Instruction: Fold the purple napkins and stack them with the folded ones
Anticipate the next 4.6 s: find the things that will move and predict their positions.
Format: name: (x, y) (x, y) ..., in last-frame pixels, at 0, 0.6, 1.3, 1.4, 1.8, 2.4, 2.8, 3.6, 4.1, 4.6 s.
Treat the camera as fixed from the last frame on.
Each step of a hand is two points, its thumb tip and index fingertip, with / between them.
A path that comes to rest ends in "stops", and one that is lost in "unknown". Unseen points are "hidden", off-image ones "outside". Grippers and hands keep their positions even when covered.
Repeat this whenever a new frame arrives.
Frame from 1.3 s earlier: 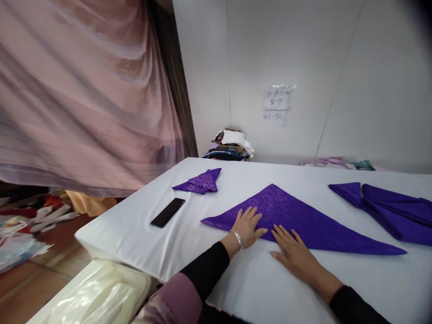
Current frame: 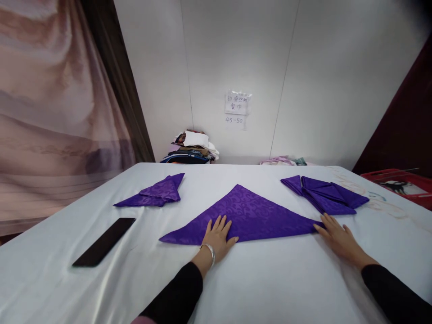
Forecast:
right hand: (317, 229)/(314, 221) (262, 232)/(257, 219) (233, 202)/(235, 194) (233, 200)/(235, 192) (230, 195)/(232, 188) (244, 211)/(243, 201) (282, 212)/(285, 203) (315, 226)/(318, 218) (248, 244)/(246, 223) (307, 231)/(307, 220)

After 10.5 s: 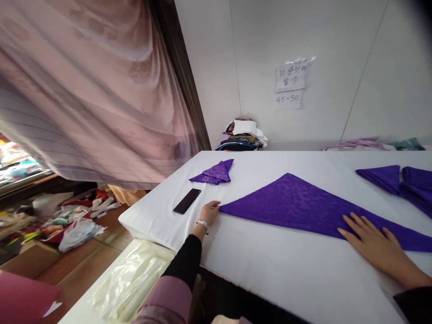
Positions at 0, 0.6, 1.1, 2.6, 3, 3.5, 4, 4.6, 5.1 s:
left hand: (217, 207)/(220, 203) (215, 209)/(218, 206) (250, 200)/(249, 192) (272, 215)/(266, 201) stops
right hand: (346, 235)/(343, 220) (344, 234)/(342, 222) (341, 231)/(341, 216) (300, 231)/(297, 213) (381, 241)/(381, 224) (414, 239)/(422, 224) (305, 238)/(299, 217) (353, 223)/(353, 211) (306, 202)/(304, 191)

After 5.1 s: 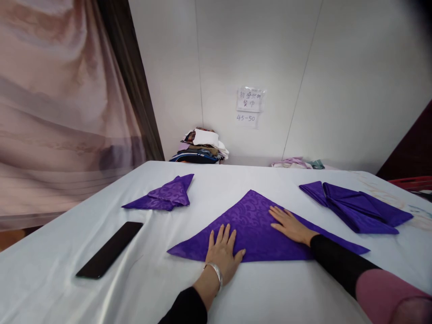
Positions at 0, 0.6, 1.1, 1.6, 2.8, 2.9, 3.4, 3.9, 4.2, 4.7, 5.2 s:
right hand: (272, 225)/(268, 212) (241, 208)/(241, 198) (251, 211)/(251, 200) (265, 261)/(259, 237) (267, 264)/(262, 239) unknown

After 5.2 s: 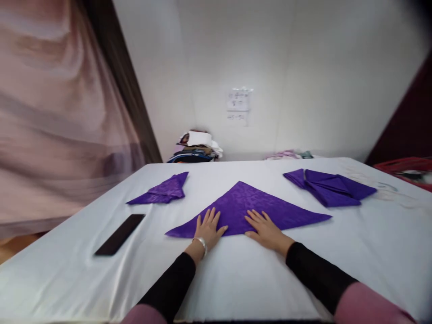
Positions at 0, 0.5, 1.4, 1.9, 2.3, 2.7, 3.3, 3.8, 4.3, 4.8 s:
purple patterned napkin: (244, 212) (244, 212) (244, 212) (244, 212) (244, 212) (244, 212) (244, 212) (244, 212) (247, 211) (254, 204)
left hand: (225, 225)/(219, 212) (223, 226)/(219, 212) (217, 230)/(222, 221) (225, 225)/(219, 212) (226, 226)/(220, 214) unknown
right hand: (246, 233)/(244, 217) (226, 219)/(228, 204) (301, 205)/(301, 197) (286, 204)/(287, 196) (233, 232)/(232, 216) (296, 221)/(290, 213) (311, 221)/(303, 215) (291, 216)/(290, 205) (225, 245)/(221, 217) (226, 205)/(222, 201)

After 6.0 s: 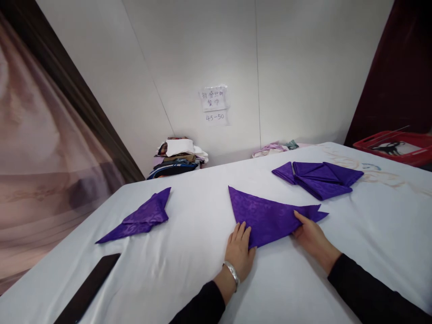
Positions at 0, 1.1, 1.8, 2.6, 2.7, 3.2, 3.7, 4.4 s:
purple patterned napkin: (266, 217) (263, 212) (264, 212) (265, 213) (265, 214) (266, 216) (267, 218) (264, 234)
left hand: (252, 248)/(251, 228) (252, 239)/(255, 227) (254, 240)/(257, 229) (256, 241)/(258, 230) (256, 241)/(257, 230) (258, 248)/(259, 232) (249, 253)/(260, 236) (253, 269)/(260, 267)
right hand: (292, 211)/(292, 206) (310, 211)/(315, 199) (321, 210)/(318, 200) (323, 208)/(322, 201) (324, 208)/(321, 201) (325, 213)/(323, 209) (326, 216)/(323, 216) (319, 217)/(315, 219)

